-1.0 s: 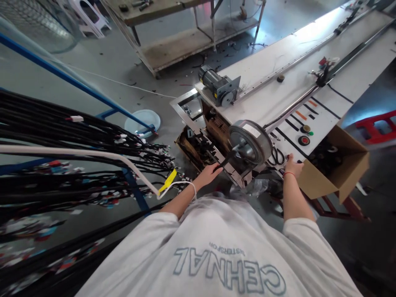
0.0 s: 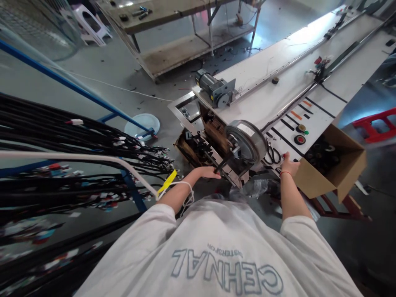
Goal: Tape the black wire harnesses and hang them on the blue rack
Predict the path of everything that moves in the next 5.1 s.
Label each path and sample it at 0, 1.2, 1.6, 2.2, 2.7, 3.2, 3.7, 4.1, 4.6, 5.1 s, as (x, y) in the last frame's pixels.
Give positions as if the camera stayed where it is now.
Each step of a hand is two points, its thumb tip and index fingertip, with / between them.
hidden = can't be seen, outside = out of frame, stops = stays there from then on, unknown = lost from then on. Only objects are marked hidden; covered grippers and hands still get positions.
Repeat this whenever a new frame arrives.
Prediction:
black wire harness: (225, 161) (236, 152) (235, 156) (228, 145) (234, 157) (234, 164) (241, 164) (245, 163) (236, 160) (279, 121)
left hand: (222, 177)/(218, 177) (234, 161)/(230, 161) (232, 163)/(230, 166) (229, 145)/(227, 148) (230, 162)/(229, 161) (227, 171)/(228, 177) (238, 172)/(234, 184) (248, 168)/(240, 178) (240, 157)/(238, 165) (232, 179)/(238, 173)

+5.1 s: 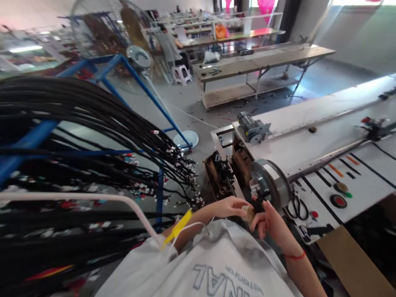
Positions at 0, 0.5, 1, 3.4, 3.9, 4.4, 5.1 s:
black wire harness: (309, 171) (309, 171) (309, 171) (283, 169) (310, 164) stops
empty cardboard tape core: (250, 214) (236, 216) hidden hidden hidden hidden hidden
black tape roll: hidden hidden hidden hidden (290, 184) (241, 178) (239, 182)
left hand: (244, 217)/(252, 213) (231, 219)/(240, 212) (220, 174)/(220, 181) (283, 167)/(281, 172) (292, 182)/(288, 178) (238, 175)/(240, 173) (237, 197)/(240, 166)
right hand: (267, 201)/(248, 201) (247, 204)/(235, 207) (292, 219)/(283, 211) unknown

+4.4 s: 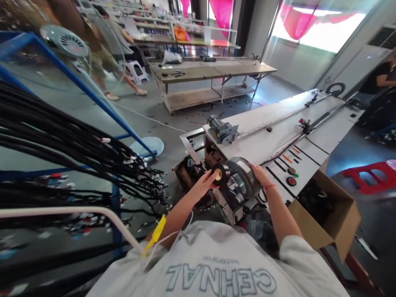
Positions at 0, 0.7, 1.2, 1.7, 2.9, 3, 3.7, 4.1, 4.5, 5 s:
black tape roll: (220, 175) (220, 178) (215, 185) (216, 187) (218, 200) (218, 203) (217, 208) (217, 211) (220, 215) (220, 210)
left hand: (217, 173)/(219, 171) (220, 191)/(219, 164) (220, 205)/(216, 171) (223, 205)/(220, 175) (219, 219)/(227, 192) (217, 222)/(228, 196) (214, 228)/(230, 200) (211, 234)/(229, 203) (214, 236)/(230, 207) (216, 232)/(233, 200)
right hand: (249, 163)/(249, 173) (223, 180)/(220, 182) unknown

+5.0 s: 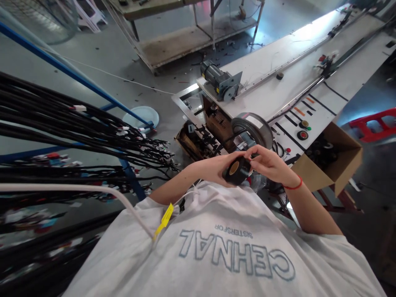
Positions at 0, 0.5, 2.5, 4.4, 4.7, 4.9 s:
black tape roll: (237, 169) (235, 161) (247, 167) hidden hidden hidden
left hand: (235, 189)/(249, 158) (240, 175)/(245, 149) (245, 168)/(250, 161) (243, 147)/(240, 153) (242, 145)/(240, 154) (244, 148)/(238, 153)
right hand: (248, 168)/(246, 161) (243, 173)/(247, 175) (264, 177)/(267, 181) (248, 153)/(242, 152) (251, 159)/(245, 157) (245, 156)/(240, 145)

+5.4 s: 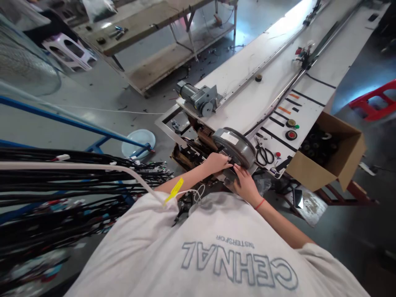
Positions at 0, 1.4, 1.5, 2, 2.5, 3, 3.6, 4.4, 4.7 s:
black wire harness: (255, 128) (253, 131) (253, 130) (214, 155) (216, 171) (222, 170) (223, 167) (224, 161) (222, 162)
left hand: (232, 164)/(224, 164) (226, 157)/(221, 162) (224, 157)/(220, 161) (209, 163)/(208, 164) (219, 172)/(218, 172) (220, 185)/(219, 186) (219, 184)/(215, 187) (222, 164)/(220, 171) unknown
right hand: (236, 180)/(231, 166) (231, 174)/(230, 173) (225, 166)/(228, 167) (223, 165)/(228, 171) (215, 159)/(219, 165) (291, 129)/(293, 125) (292, 134)/(296, 128) (278, 153)/(294, 157) (279, 152)/(294, 157)

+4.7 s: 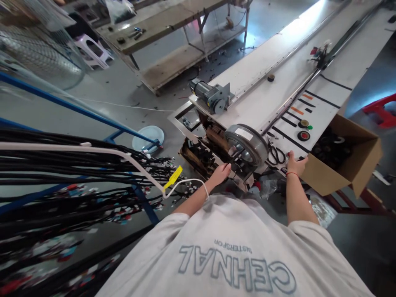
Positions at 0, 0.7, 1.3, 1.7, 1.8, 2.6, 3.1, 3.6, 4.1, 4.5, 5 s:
black wire harness: (234, 158) (229, 160) (227, 165) (222, 169) (223, 167) (231, 159) (233, 160) (223, 167) (231, 160) (224, 169) (230, 163)

